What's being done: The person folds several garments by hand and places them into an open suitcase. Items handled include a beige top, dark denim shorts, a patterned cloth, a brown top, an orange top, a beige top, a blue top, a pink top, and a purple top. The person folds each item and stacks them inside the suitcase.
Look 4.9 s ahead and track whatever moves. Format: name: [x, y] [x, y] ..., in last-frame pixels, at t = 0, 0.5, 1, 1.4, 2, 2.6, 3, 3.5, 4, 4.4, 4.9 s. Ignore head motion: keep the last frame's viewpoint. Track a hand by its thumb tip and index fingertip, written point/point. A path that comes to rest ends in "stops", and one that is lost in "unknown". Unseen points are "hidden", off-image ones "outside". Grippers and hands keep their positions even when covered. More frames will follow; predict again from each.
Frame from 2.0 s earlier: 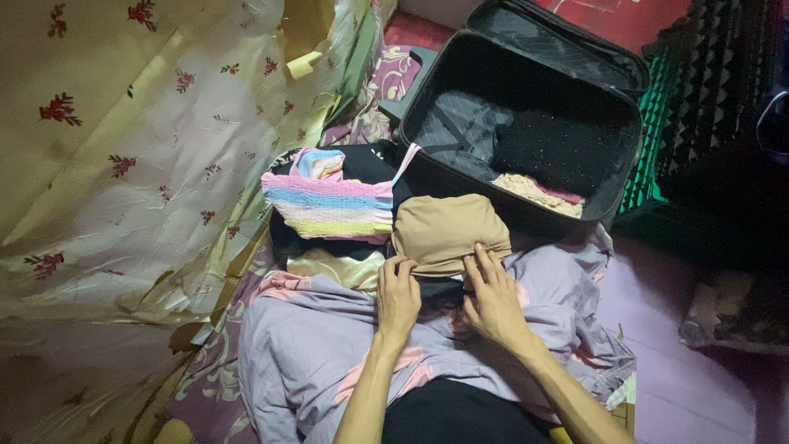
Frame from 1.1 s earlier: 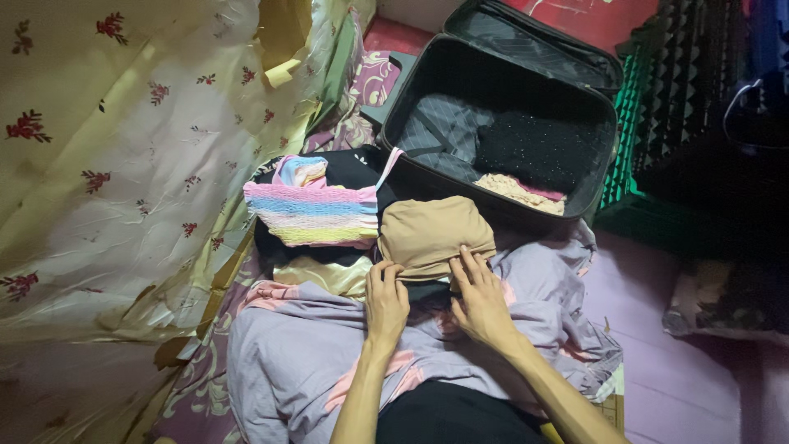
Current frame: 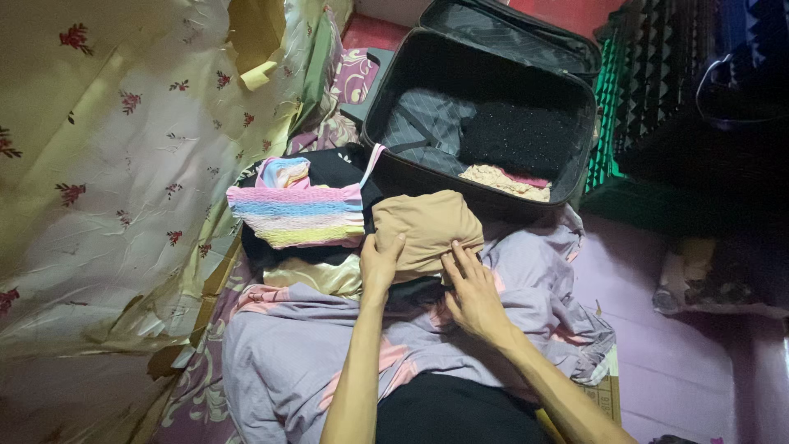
beige top with straps: [427, 231] [426, 233] [431, 234] [442, 235] [437, 249] [420, 246] [428, 247] [444, 261] [448, 255] [445, 259] [444, 263]
left hand: [404, 236]/[390, 237] [404, 234]/[392, 221] [416, 235]/[408, 210] [404, 245]/[405, 220] [397, 249]/[423, 237] [384, 243]/[402, 224] [385, 248]/[410, 224] [423, 257]/[435, 241] [414, 272]/[411, 254] [399, 271]/[412, 259] [400, 268]/[398, 249]
right hand: [449, 296]/[445, 254] [458, 274]/[458, 252] [495, 221]/[480, 213] [489, 219]/[463, 215] [471, 226]/[448, 220] [469, 267]/[452, 256] [455, 288]/[434, 284] [458, 274]/[432, 269] [496, 251]/[464, 243] [495, 256]/[461, 248] [496, 260]/[461, 252]

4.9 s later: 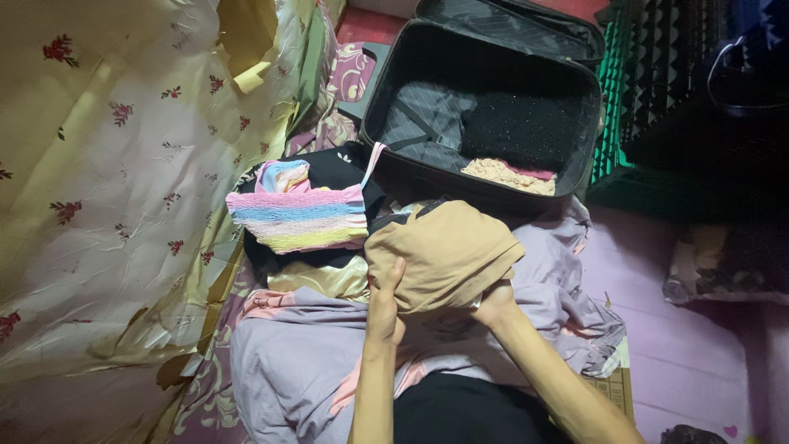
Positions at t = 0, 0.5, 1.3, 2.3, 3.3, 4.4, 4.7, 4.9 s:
beige top with straps: [445, 257] [425, 263] [422, 273] [436, 265] stops
left hand: [400, 264]/[398, 244] [387, 265]/[387, 242] [393, 271]/[401, 249] [399, 261]/[404, 247] [386, 265]/[402, 262] stops
right hand: [498, 252]/[463, 244] [479, 259]/[451, 254] [476, 250]/[449, 250] [481, 245]/[464, 238] [474, 245]/[460, 252] stops

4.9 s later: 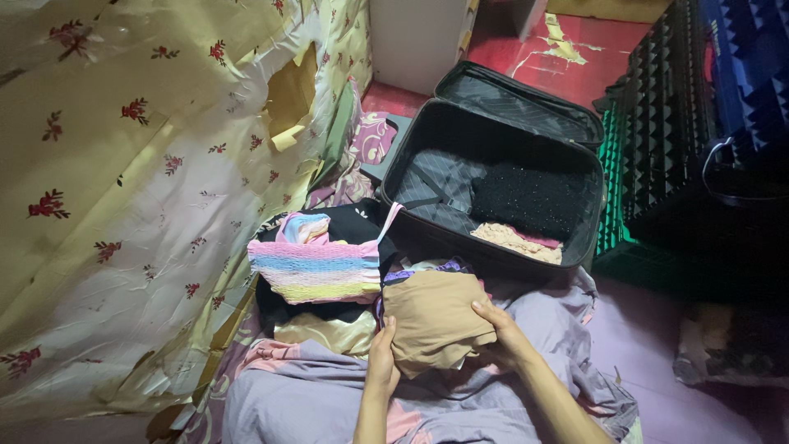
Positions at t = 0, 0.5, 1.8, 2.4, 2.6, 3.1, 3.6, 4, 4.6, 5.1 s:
right hand: [478, 306]/[463, 307] [479, 304]/[463, 305] [480, 305]/[464, 302] [478, 303]/[463, 307] [478, 304]/[464, 309] [495, 305]/[479, 298] [479, 312]/[483, 305] [482, 316]/[484, 319] stops

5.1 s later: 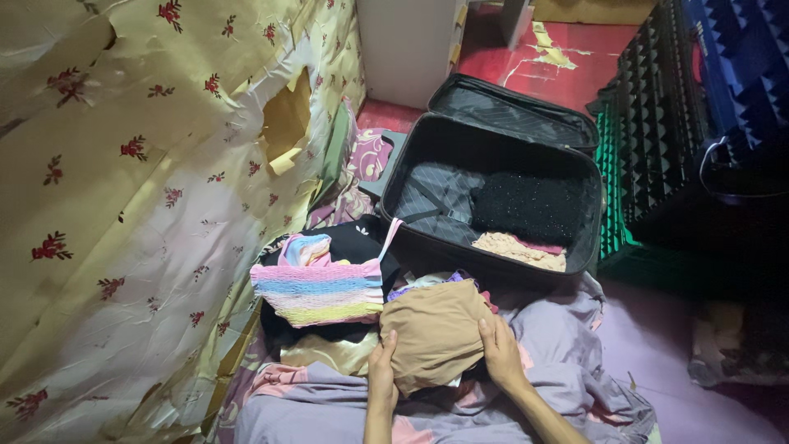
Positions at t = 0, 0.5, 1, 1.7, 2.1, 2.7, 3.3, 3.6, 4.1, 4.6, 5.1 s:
left hand: [392, 334]/[403, 329] [381, 326]/[394, 326] [378, 330]/[395, 325] [377, 328]/[392, 322] [377, 328]/[392, 323] [376, 328]/[390, 323] [376, 328]/[391, 321] [375, 327]/[390, 321] [376, 326]/[391, 320] [368, 322]/[383, 310] [400, 327]/[405, 318]

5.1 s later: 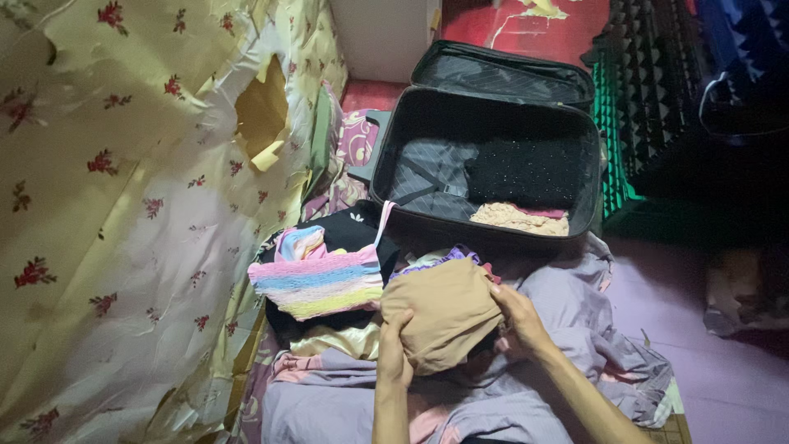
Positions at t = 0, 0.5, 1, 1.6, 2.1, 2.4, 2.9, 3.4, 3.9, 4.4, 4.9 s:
beige top with straps: [440, 312] [466, 333] [480, 338] [429, 343] [406, 272] [416, 197] [440, 44] [438, 130] [442, 178] [450, 184] [445, 185]
left hand: [406, 312]/[411, 302] [436, 329]/[443, 294] [420, 339]/[442, 328] [398, 343]/[403, 322] [385, 279]/[379, 256] [401, 197]/[392, 181] [411, 42]/[418, 33] [406, 132]/[403, 136] [428, 179]/[401, 150] [433, 170]/[430, 174] [421, 156]/[419, 166]
right hand: [500, 292]/[488, 297] [529, 309]/[489, 302] [508, 339]/[479, 305] [505, 317]/[494, 312] [587, 304]/[605, 293] [575, 311]/[600, 295] [572, 321]/[598, 304] stops

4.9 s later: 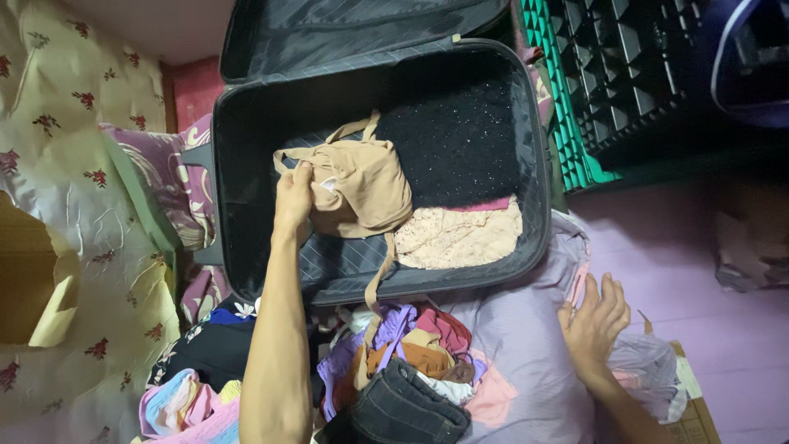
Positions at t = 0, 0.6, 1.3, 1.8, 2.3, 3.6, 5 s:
beige top with straps: [357, 187] [313, 270] outside outside outside outside outside
left hand: [307, 164]/[313, 177] [241, 235]/[283, 216] outside outside outside outside outside
right hand: [567, 303]/[592, 278] [565, 301]/[592, 275] outside outside outside outside outside

